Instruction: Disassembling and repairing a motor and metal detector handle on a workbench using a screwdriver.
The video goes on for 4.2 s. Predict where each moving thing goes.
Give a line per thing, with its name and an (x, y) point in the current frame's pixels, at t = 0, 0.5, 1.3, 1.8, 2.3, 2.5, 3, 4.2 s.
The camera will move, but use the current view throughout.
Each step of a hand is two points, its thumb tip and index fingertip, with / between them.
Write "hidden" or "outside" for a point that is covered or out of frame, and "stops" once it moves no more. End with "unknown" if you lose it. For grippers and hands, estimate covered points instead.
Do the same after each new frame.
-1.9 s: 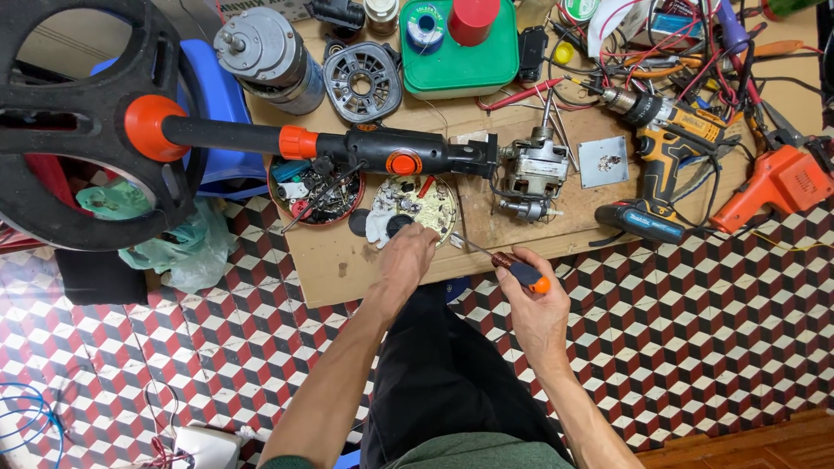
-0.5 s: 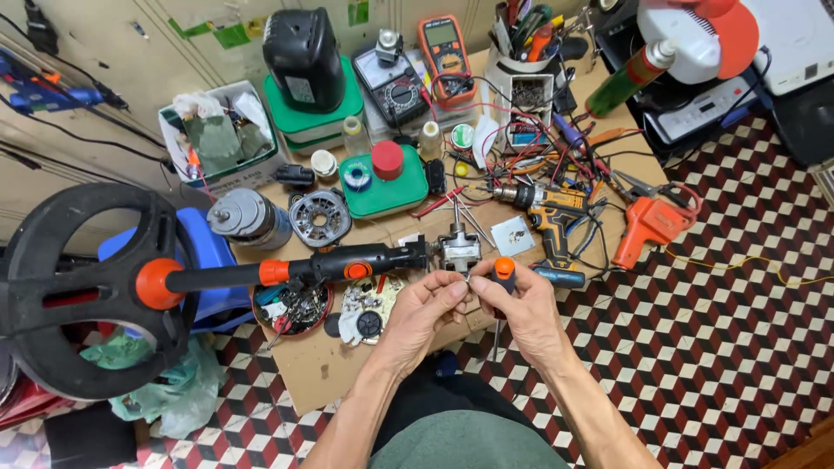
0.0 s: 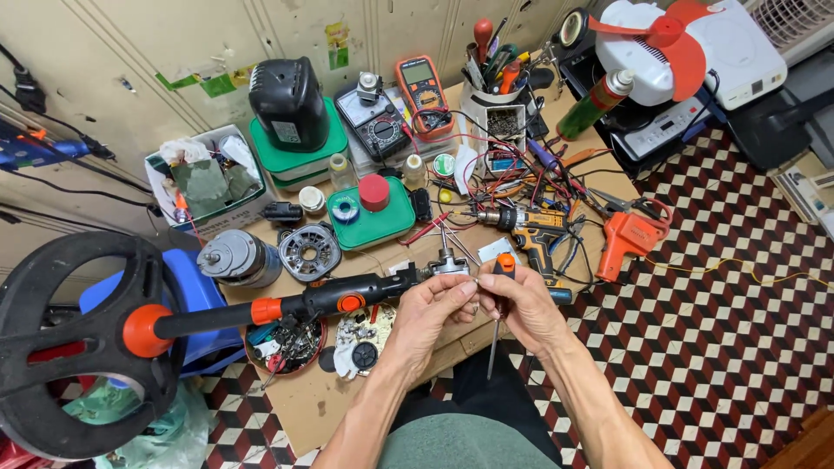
orange and black screwdriver: (502, 292) (496, 278) (504, 271) (507, 274) (500, 273) (499, 273) (500, 276) (487, 318)
small metal screw: (474, 283) (468, 262) (473, 260) (476, 262) (471, 261) (470, 261) (471, 264) hidden
left hand: (467, 286)/(474, 282) (445, 269)/(459, 259) (460, 271)/(460, 250) (474, 273)/(467, 247) (467, 274)/(451, 236) (467, 274)/(449, 235) (466, 275)/(449, 238) (409, 317)/(412, 314)
right hand: (485, 278)/(480, 282) (482, 260)/(476, 261) (485, 262)/(488, 249) (488, 261)/(488, 253) (483, 258)/(484, 252) (485, 258)/(484, 252) (484, 261)/(481, 256) (471, 328)/(473, 317)

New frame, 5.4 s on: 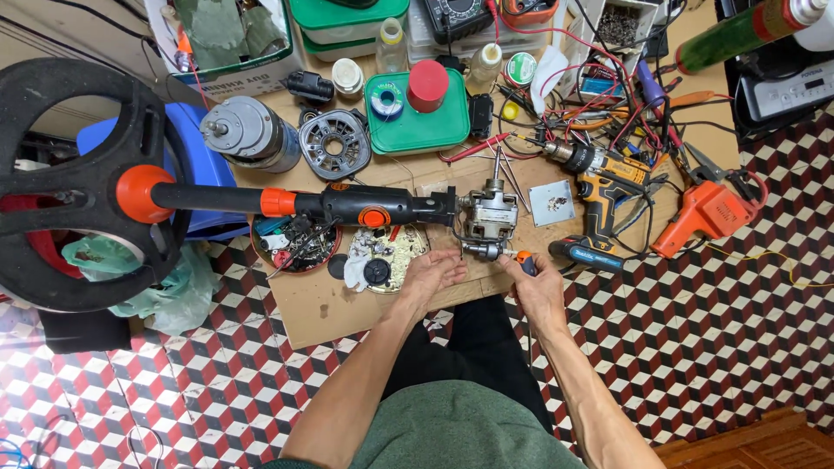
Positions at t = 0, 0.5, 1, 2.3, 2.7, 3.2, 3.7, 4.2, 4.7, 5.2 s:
orange and black screwdriver: (528, 266) (510, 290) (512, 268) (495, 259) (495, 252) (499, 254) (497, 256) (497, 252) (537, 267) (501, 274)
left hand: (454, 258)/(458, 254) (455, 255)/(459, 252) (459, 252)/(457, 250) (460, 253)/(460, 250) (465, 256)/(465, 248) (460, 239)/(462, 250) (464, 242)/(462, 251) (465, 253)/(465, 251) stops
right hand: (501, 259)/(512, 268) (499, 246)/(496, 261) (498, 262)/(504, 260) (473, 256)/(471, 244) (472, 247)/(474, 239) (476, 244)/(480, 242) (475, 245)/(481, 245) (475, 244)/(481, 244) (519, 248)/(518, 251) (490, 239)/(496, 243)

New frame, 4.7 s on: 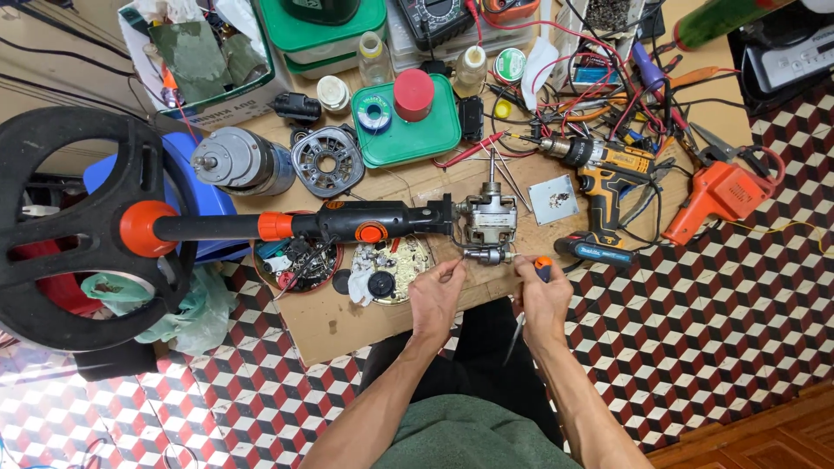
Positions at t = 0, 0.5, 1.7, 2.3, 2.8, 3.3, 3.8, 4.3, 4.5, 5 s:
orange and black screwdriver: (540, 276) (503, 286) (513, 297) (514, 299) (521, 301) (529, 303) (535, 302) (533, 300) (533, 287) (537, 266)
silver electric motor: (491, 223) (491, 223) (502, 234) (500, 234) (503, 232) (503, 236) (501, 236) (496, 239) (493, 232) (484, 225)
black and orange pole with round base: (218, 227) (218, 227) (218, 227) (218, 227) (218, 227) (218, 227) (218, 227) (218, 227) (214, 245) (207, 244)
left hand: (463, 266)/(460, 262) (461, 267)/(457, 262) (469, 272)/(466, 266) (468, 266)/(467, 263) (466, 275)/(461, 269) (468, 271)/(464, 269) (465, 268)/(460, 269) (460, 250)/(460, 253) (456, 248)/(455, 248) (447, 219)/(448, 222)
right hand: (519, 259)/(520, 261) (489, 251)/(496, 252) (498, 257)/(513, 263) (495, 254)/(512, 263) (499, 252)/(519, 262) (503, 254)/(508, 273) (507, 247)/(511, 265) (504, 244)/(508, 262) (504, 234)/(504, 247) (503, 224)/(506, 228)

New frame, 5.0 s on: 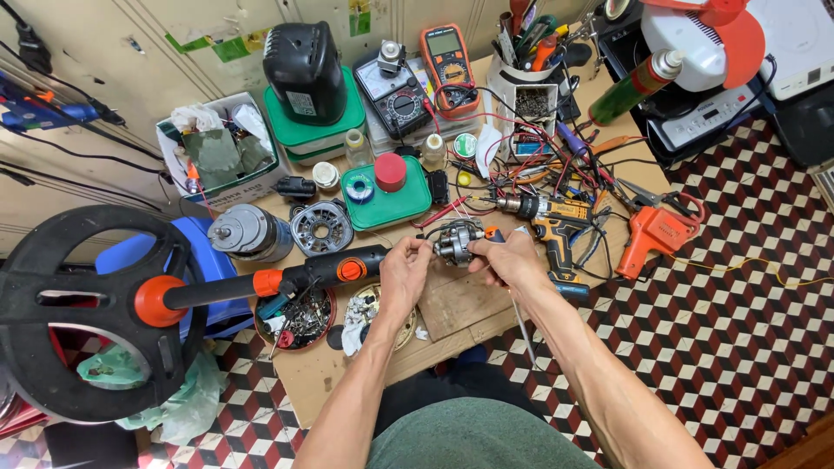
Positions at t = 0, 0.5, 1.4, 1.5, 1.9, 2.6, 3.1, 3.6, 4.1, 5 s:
orange and black screwdriver: (506, 276) (491, 213) (479, 171) stops
silver electric motor: (457, 242) (453, 223) (453, 191) (451, 190) (450, 189) (450, 191) (452, 188) stops
black and orange pole with round base: (219, 289) (216, 283) (232, 282) stops
left hand: (428, 243)/(429, 248) (423, 217)/(423, 226) (422, 189)/(424, 197) (421, 188)/(424, 196) (423, 184)/(427, 195) (427, 196)/(429, 193) (434, 202)/(428, 190) (426, 194)/(430, 193) (430, 194)/(429, 188) (430, 202)/(429, 191)
right hand: (473, 243)/(477, 248) (462, 213)/(494, 194) (458, 173)/(471, 171) stops

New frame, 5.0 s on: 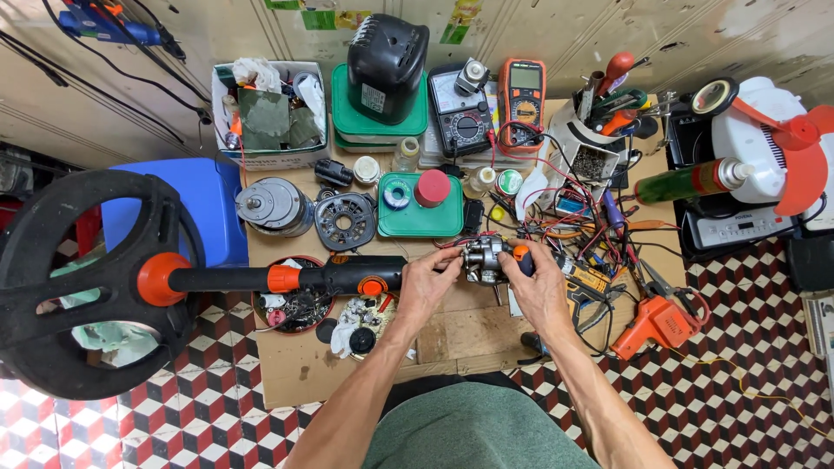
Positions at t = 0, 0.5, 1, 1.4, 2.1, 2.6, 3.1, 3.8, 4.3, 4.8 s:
orange and black screwdriver: (524, 262) (515, 243) (503, 246) (502, 252) (503, 274) (499, 269) (499, 264) (492, 275) (501, 276) (522, 295)
silver electric motor: (485, 259) (478, 251) (477, 245) (476, 249) (475, 262) (474, 274) (475, 284) (471, 279) (478, 286) (484, 303)
black and orange pole with round base: (229, 279) (226, 288) (223, 289) (220, 292) (218, 296) (215, 302) (214, 295) (209, 311) stops
left hand: (458, 264)/(459, 250) (450, 253)/(450, 242) (446, 248)/(444, 238) (444, 249)/(442, 240) (444, 251)/(443, 243) (443, 269)/(442, 260) (444, 276)/(443, 269) (435, 264)/(434, 257) (443, 271)/(443, 264) (450, 288)/(449, 287)
right hand: (502, 257)/(510, 247) (494, 237)/(505, 229) (478, 249)/(496, 215) (481, 258)/(494, 222) (481, 276)/(495, 239) (482, 274)/(492, 238) (478, 277)/(484, 243) (476, 282)/(484, 249) (482, 285)/(490, 255) (492, 287)/(499, 288)

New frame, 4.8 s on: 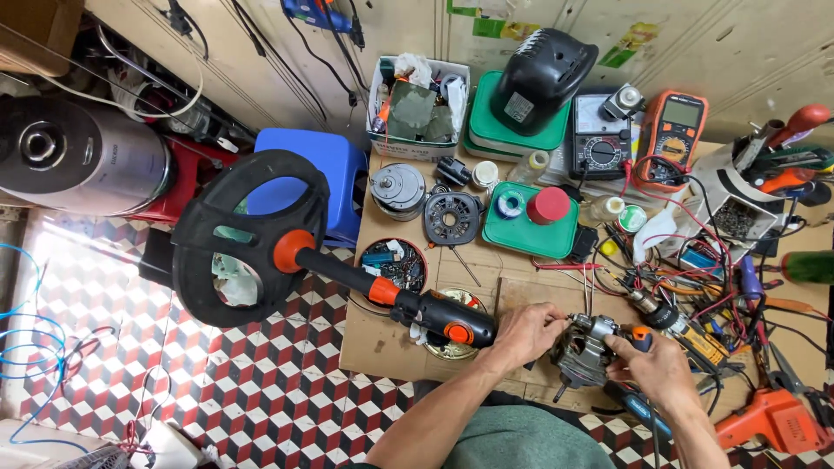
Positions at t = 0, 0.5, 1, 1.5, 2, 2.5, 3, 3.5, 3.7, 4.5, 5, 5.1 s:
orange and black screwdriver: (644, 358) (660, 421) outside (641, 466) (651, 429) (650, 403) (674, 426) (568, 423) (550, 436) (523, 389) (515, 387) (511, 387)
silver electric motor: (585, 349) (595, 396) (580, 439) (566, 426) (575, 404) (578, 392) (600, 387) (586, 383) stops
black and orange pole with round base: (343, 272) (373, 274) (384, 277) (385, 286) (384, 284) (382, 268) (392, 263) (386, 268) (402, 271) (411, 266) (407, 270) (402, 271)
left hand: (564, 324)/(561, 322) (586, 368)/(580, 364) (582, 413)/(579, 405) (567, 402)/(564, 398) (571, 377)/(567, 373) (572, 358)/(567, 357) (571, 351)/(567, 353) stops
right hand: (610, 338)/(615, 341) (634, 389)/(632, 392) (633, 445)/(628, 451) (623, 447)/(631, 443) (631, 412)/(636, 415) (629, 387)/(634, 382) (665, 413)/(694, 399) (552, 403)/(558, 406) (539, 393)/(530, 393) (539, 365)/(534, 369) (536, 363)/(527, 365) (536, 362)/(525, 363)

